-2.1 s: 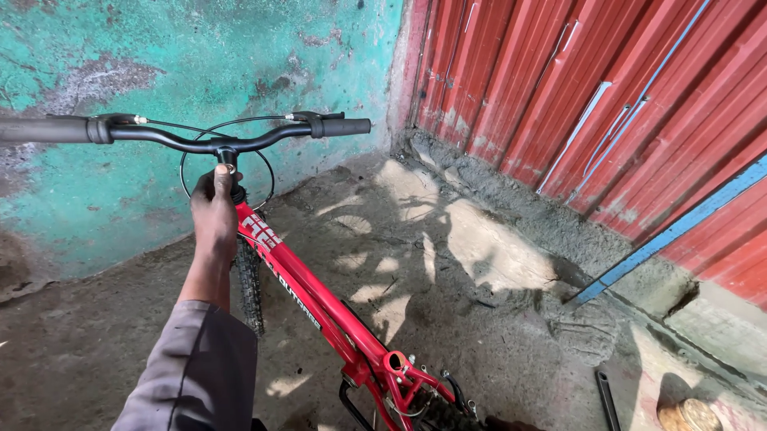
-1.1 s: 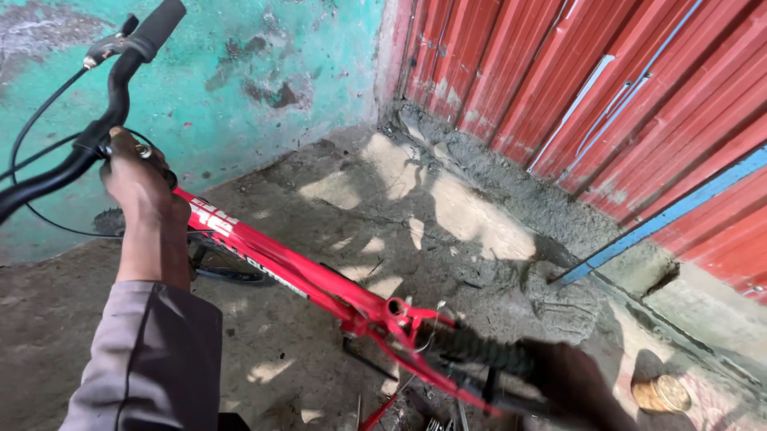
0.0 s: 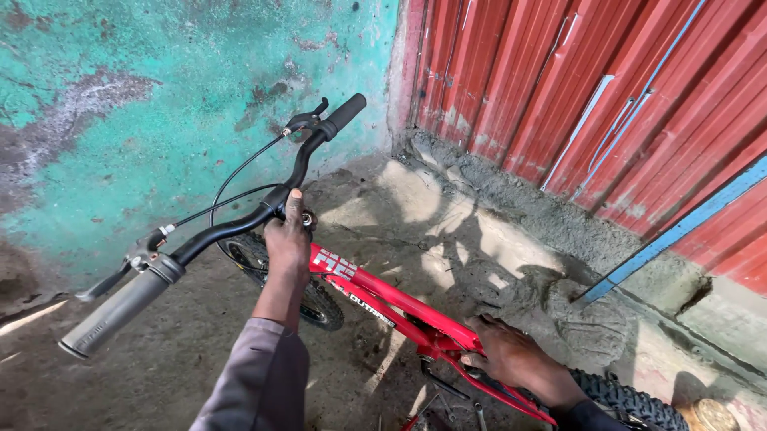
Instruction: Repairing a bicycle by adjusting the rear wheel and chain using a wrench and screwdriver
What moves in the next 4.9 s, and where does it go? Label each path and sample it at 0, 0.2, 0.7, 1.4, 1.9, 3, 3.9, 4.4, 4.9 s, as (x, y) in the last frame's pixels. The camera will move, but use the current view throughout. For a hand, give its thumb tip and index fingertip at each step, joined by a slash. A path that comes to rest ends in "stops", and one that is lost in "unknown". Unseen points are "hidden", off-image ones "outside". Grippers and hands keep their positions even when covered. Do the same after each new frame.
left hand: (293, 196)/(304, 214) (293, 199)/(305, 212) (286, 187)/(319, 213) (297, 187)/(330, 222) (302, 189)/(323, 222) (302, 183)/(327, 225) stops
right hand: (465, 359)/(470, 320) (467, 358)/(471, 321) (434, 267)/(440, 243) (322, 171)/(329, 127) (371, 187)/(367, 132) (408, 198)/(408, 166) (425, 189)/(426, 178) (421, 192)/(416, 171) (423, 190)/(418, 175)

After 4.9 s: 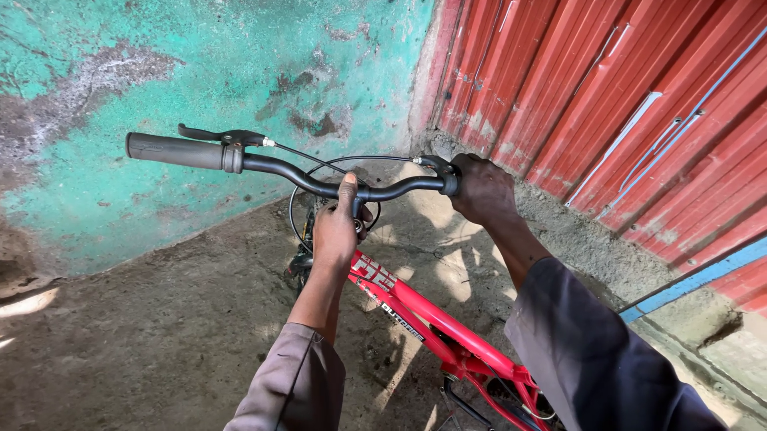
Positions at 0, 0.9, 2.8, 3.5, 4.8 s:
red bicycle: (439, 320) (439, 319) (440, 320) (428, 307) (344, 238)
left hand: (351, 176)/(372, 221) (351, 175)/(371, 219) (344, 184)/(362, 213) (296, 175)/(319, 193) (366, 243)/(365, 250)

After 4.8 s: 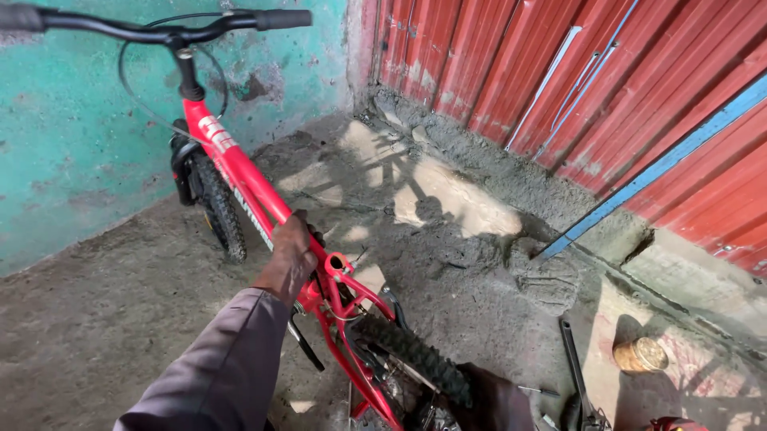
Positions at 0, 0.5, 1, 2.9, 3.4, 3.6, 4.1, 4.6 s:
red bicycle: (276, 210) (299, 217) (300, 228) hidden (297, 243) (314, 244) (286, 243) (301, 242)
small silver combination wrench: (408, 357) (408, 357) (408, 357) (381, 358) (436, 301) (458, 297) (392, 339) (383, 332)
left hand: (299, 212)/(300, 220) (311, 210)/(318, 223) (346, 296)/(321, 267) unknown

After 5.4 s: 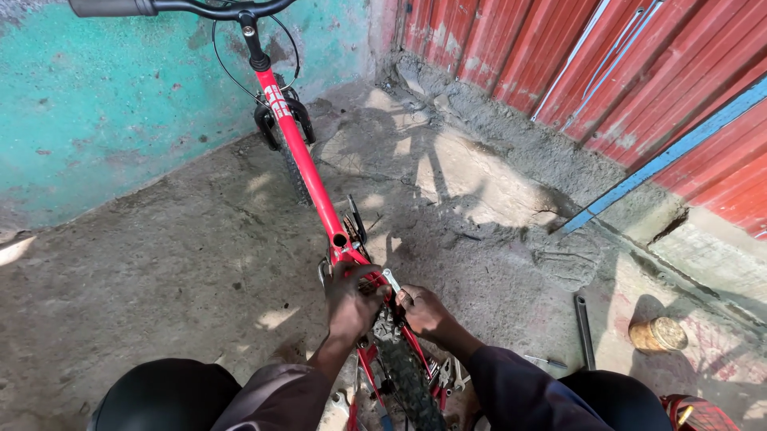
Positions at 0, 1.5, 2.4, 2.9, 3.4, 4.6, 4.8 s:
red bicycle: (318, 194) (322, 200) (330, 192) (330, 194) (331, 195) stops
small silver combination wrench: (394, 285) (408, 253) (425, 254) (424, 273) (413, 212) (400, 273) (398, 271)
left hand: (359, 277)/(354, 262) (371, 293)/(377, 280) (379, 278)/(383, 267) (375, 274)/(373, 269) (361, 262)/(369, 269) (388, 284)/(378, 277) (378, 279)/(377, 274)
right hand: (397, 291)/(394, 306) (400, 265)/(397, 261) (442, 239)/(439, 243) (441, 269)/(439, 276) (402, 224)/(404, 228) (405, 279)/(407, 277) (406, 280)/(407, 276)

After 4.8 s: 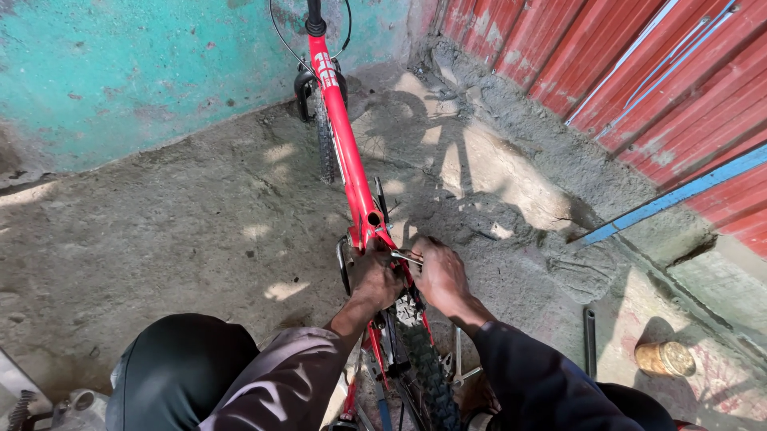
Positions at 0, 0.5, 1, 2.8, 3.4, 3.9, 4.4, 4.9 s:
small silver combination wrench: (410, 259) (425, 260) (426, 254) (418, 251) (412, 255) (412, 254) (413, 254) (417, 249)
left hand: (387, 264)/(387, 259) (387, 265)/(398, 252) (375, 248)/(377, 244) (377, 257)/(386, 252) (366, 253)/(377, 256) (355, 249)/(373, 247) (400, 263)/(396, 252) (399, 261)/(389, 256)

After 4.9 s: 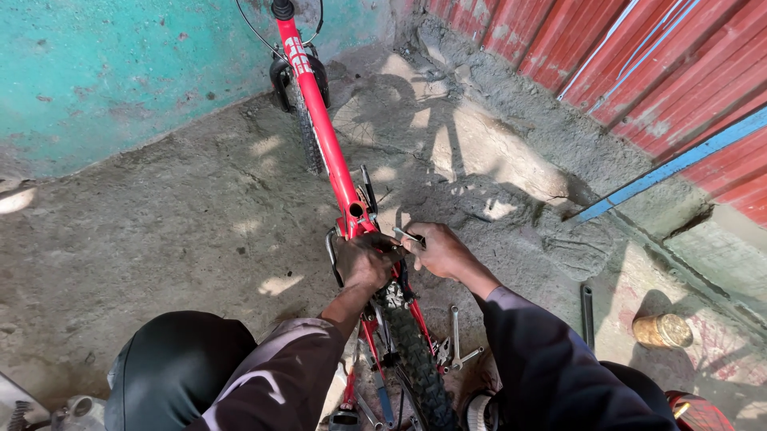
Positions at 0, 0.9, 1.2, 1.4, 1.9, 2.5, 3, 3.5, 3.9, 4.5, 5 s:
small silver combination wrench: (410, 237) (411, 236) (411, 239) (409, 241) (410, 238) (404, 244) (402, 243) (398, 239) (392, 240) stops
left hand: (394, 250)/(384, 245) (383, 246)/(377, 242) (397, 259)/(395, 247) (399, 254)/(385, 266) (389, 256)/(383, 259) (383, 259)/(379, 258) (394, 259)/(387, 256) (355, 228)/(382, 238) (356, 228)/(383, 237) (365, 241)/(378, 247) (383, 242)/(384, 245)

